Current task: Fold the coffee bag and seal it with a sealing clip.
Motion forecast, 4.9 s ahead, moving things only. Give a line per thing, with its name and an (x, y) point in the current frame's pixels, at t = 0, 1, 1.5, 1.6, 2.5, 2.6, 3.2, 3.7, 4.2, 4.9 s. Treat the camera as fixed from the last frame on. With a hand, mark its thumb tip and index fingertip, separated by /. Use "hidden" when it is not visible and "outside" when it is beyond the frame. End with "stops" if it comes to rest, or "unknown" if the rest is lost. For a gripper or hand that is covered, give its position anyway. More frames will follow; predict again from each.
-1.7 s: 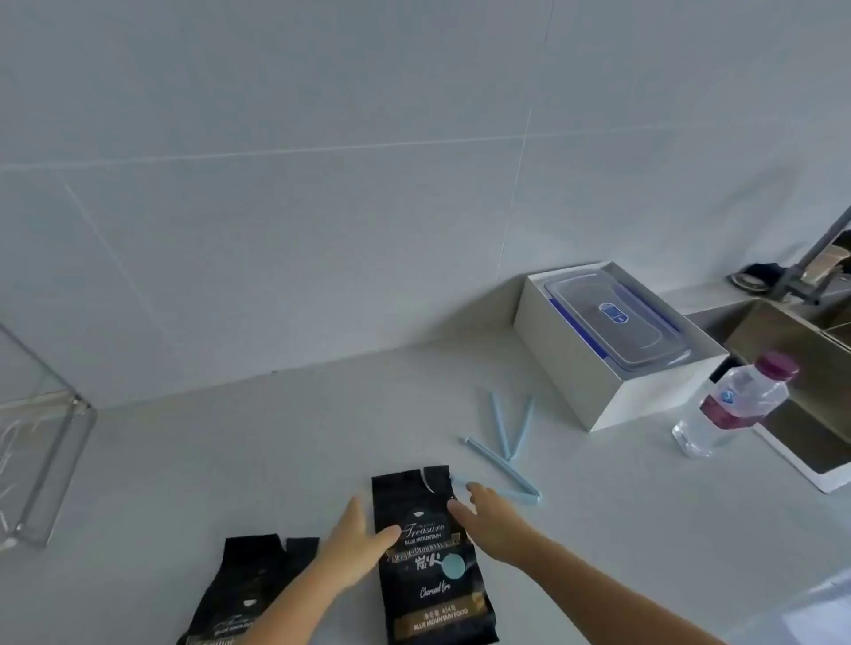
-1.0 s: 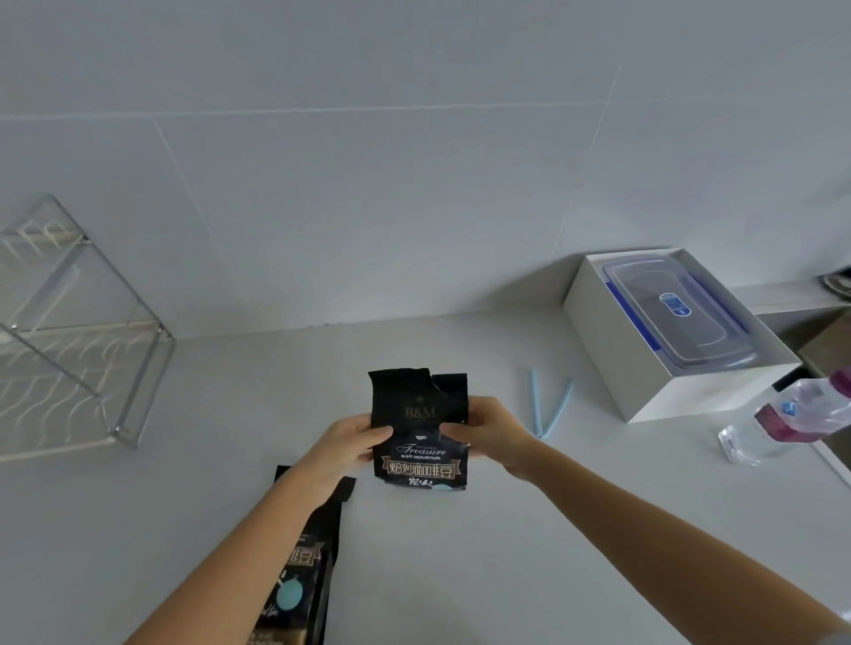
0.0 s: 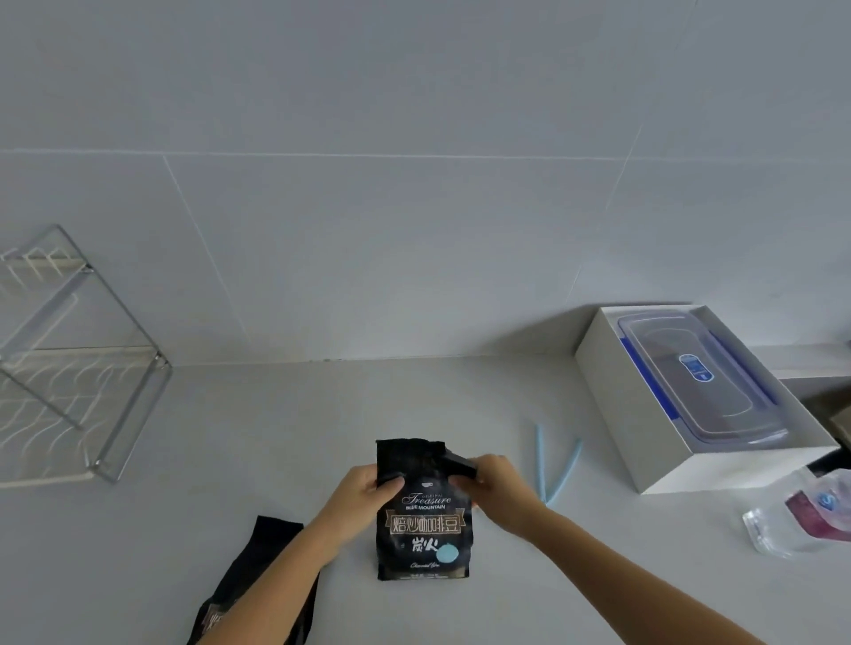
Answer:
black coffee bag: (424, 519) (430, 522) (431, 511) (431, 508) (438, 539) stops
light blue sealing clip: (528, 537) (528, 537) (528, 537) (528, 537) (528, 537) (528, 537) (528, 537) (528, 537) (528, 537) (524, 510)
left hand: (404, 476)/(415, 474) (418, 488)/(420, 485) (395, 465)/(409, 485) (394, 463)/(402, 460) (432, 530)/(421, 486) (422, 517)/(413, 496) (415, 505)/(414, 505) (419, 518)/(416, 503) (413, 514)/(411, 507) (413, 521)/(412, 521)
right hand: (454, 478)/(468, 496) (438, 483)/(440, 494) (466, 474)/(459, 481) (468, 464)/(461, 456) (482, 498)/(463, 493) (480, 489)/(461, 477) (455, 507)/(449, 506) (456, 501)/(455, 508) (459, 507)/(465, 507) (533, 555)/(536, 536)

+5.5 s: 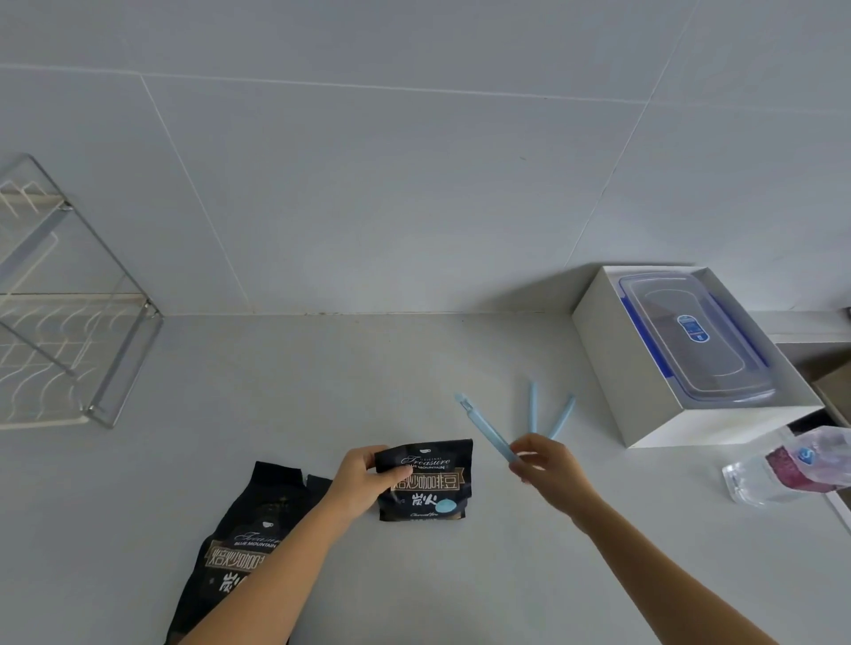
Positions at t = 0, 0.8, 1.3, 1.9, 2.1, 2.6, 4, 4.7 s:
black coffee bag: (427, 481) (426, 485) (419, 489) (403, 503) (394, 500) (395, 501) (399, 497) (385, 505)
light blue sealing clip: (489, 431) (409, 456) (339, 454) (265, 443) (259, 443) (256, 458) (263, 468) (250, 469)
left hand: (407, 468)/(405, 467) (408, 467)/(409, 458) (408, 469)/(410, 462) (395, 473)/(394, 462) (368, 469)/(356, 464) (369, 468)/(358, 469) (375, 465)/(385, 469) (367, 471)/(374, 478)
right hand: (512, 466)/(511, 459) (462, 458)/(451, 435) (422, 463)/(411, 444) (376, 452)/(363, 449) (369, 453)/(363, 450) (373, 456)/(363, 454) (385, 463)/(382, 471) (374, 477)/(372, 485)

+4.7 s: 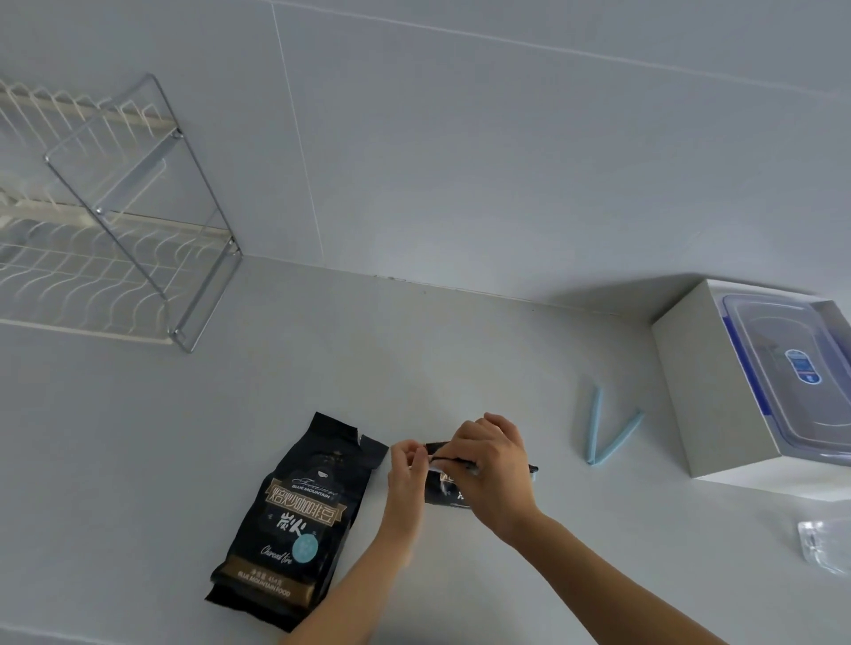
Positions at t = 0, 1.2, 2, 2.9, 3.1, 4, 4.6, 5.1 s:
black coffee bag: (444, 484) (456, 489) (494, 507) (505, 525) (504, 523) (490, 519) (476, 505) (467, 502)
light blue sealing clip: (445, 465) (438, 459) (523, 472) hidden hidden hidden (485, 506) (461, 502)
left hand: (426, 446)/(431, 454) (427, 452)/(411, 437) (528, 482)/(509, 455) (521, 501)/(502, 502) (530, 493)/(507, 494) (523, 489)/(503, 490) (487, 429)/(463, 453) (408, 516)/(421, 494)
right hand: (436, 455)/(434, 462) (439, 454)/(428, 447) (534, 431)/(508, 460) (517, 452)/(512, 475) (521, 457)/(524, 482) (504, 464)/(485, 460) (503, 435)/(485, 451) (529, 504)/(501, 472)

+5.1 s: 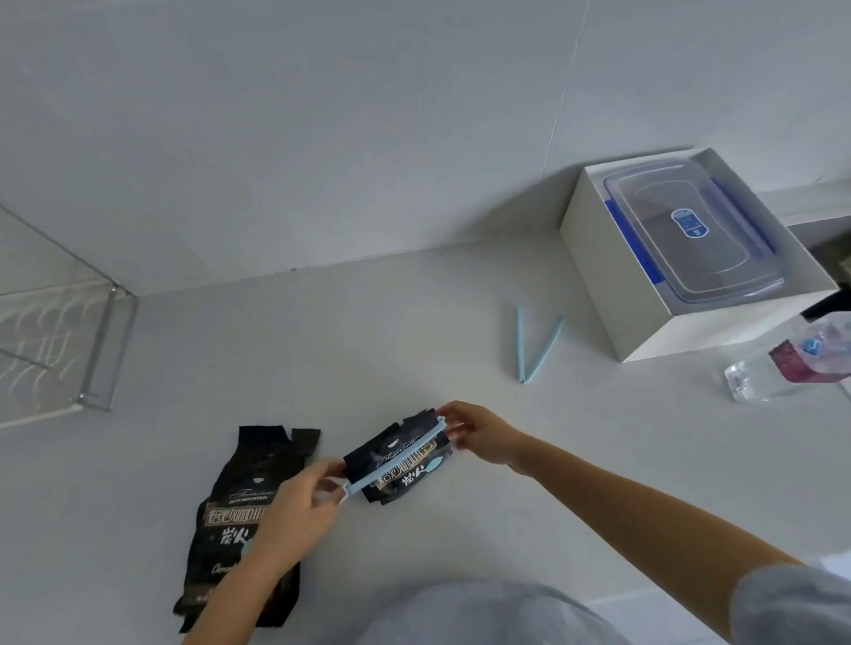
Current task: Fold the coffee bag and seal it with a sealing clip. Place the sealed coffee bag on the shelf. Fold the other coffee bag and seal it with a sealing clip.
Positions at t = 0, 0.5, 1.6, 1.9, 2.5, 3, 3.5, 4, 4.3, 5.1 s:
black coffee bag: (400, 460) (386, 442) outside outside outside outside outside outside outside hidden
black coffee bag: (245, 521) (245, 521) (245, 521) (245, 521) (245, 521) (245, 521) (245, 521) (245, 521) (241, 533) (332, 463)
light blue sealing clip: (392, 463) (378, 434) outside outside outside outside outside outside outside hidden
left hand: (346, 492)/(354, 468) (352, 467)/(363, 469) outside outside outside outside outside (98, 393)/(81, 336) (227, 502)/(232, 485) (316, 402)/(323, 415)
right hand: (466, 441)/(434, 420) (425, 444)/(424, 419) outside outside outside outside outside (149, 400)/(174, 337) (280, 427)/(304, 420) (363, 420)/(360, 413)

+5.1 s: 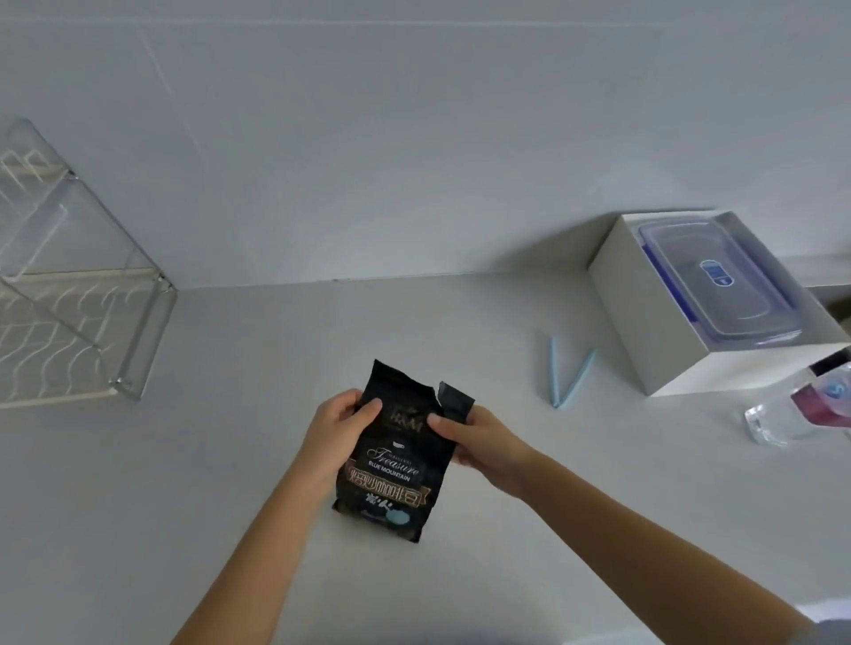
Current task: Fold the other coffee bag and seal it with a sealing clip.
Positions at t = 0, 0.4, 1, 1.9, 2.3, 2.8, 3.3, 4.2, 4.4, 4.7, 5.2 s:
black coffee bag: (398, 459) (470, 375) (475, 375) (466, 391) (478, 390) (473, 418) (472, 421) (478, 428) (473, 426) stops
left hand: (379, 400)/(384, 414) (421, 349)/(432, 347) (456, 389)/(452, 373) (453, 397)/(444, 389) (453, 398)/(448, 352) (449, 418)/(444, 385) (444, 414)/(441, 394) (458, 413)/(461, 410) (444, 399)/(451, 408) (436, 389)/(454, 411) (457, 407)/(453, 401)
right hand: (425, 421)/(420, 416) (484, 372)/(474, 362) (478, 392)/(479, 373) (463, 391)/(466, 381) (478, 406)/(510, 340) (475, 415)/(483, 397) (484, 406)/(482, 394) (472, 404)/(471, 402) (466, 395)/(467, 392) (468, 394)/(464, 394) (464, 388)/(464, 393)

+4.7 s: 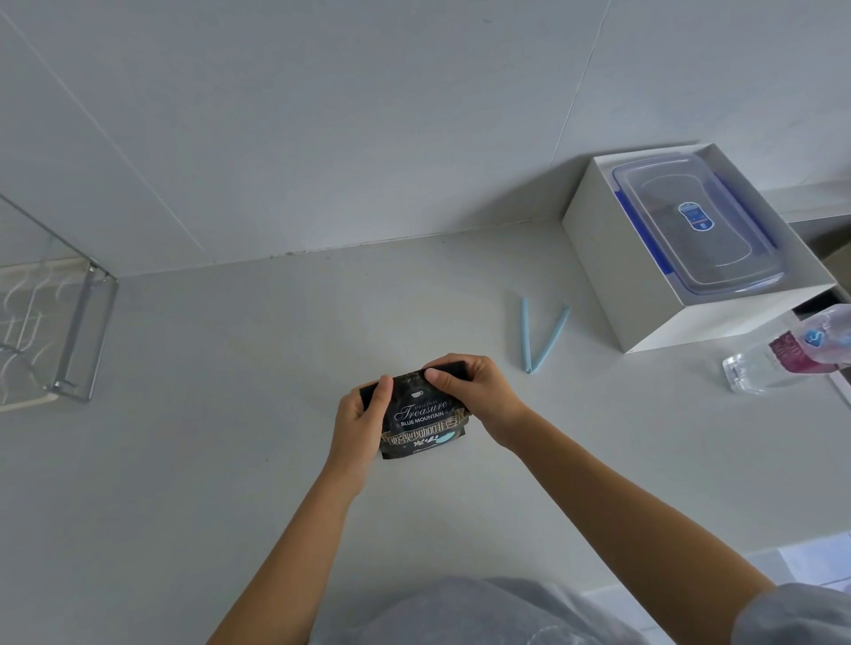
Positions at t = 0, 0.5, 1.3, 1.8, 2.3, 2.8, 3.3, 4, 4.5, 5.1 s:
light blue sealing clip: (539, 338) (539, 338) (539, 338) (537, 333) (504, 338) (434, 369) (403, 382) (390, 394) (388, 392) (384, 389)
left hand: (388, 372)/(410, 394) (413, 389)/(408, 383) (417, 397)/(411, 394) (415, 393)/(412, 390) (413, 395)/(412, 392) (409, 392)/(412, 382) (403, 396)/(398, 375) (406, 398)/(402, 387) (384, 401)/(382, 380) (369, 394)/(370, 390)
right hand: (424, 374)/(419, 374) (420, 367)/(420, 373) (443, 366)/(436, 381) (519, 367)/(526, 359) (535, 375)/(534, 371) (493, 376)/(491, 372) (463, 369)/(460, 358) (403, 396)/(394, 372) (396, 387)/(393, 379) (397, 384)/(393, 379)

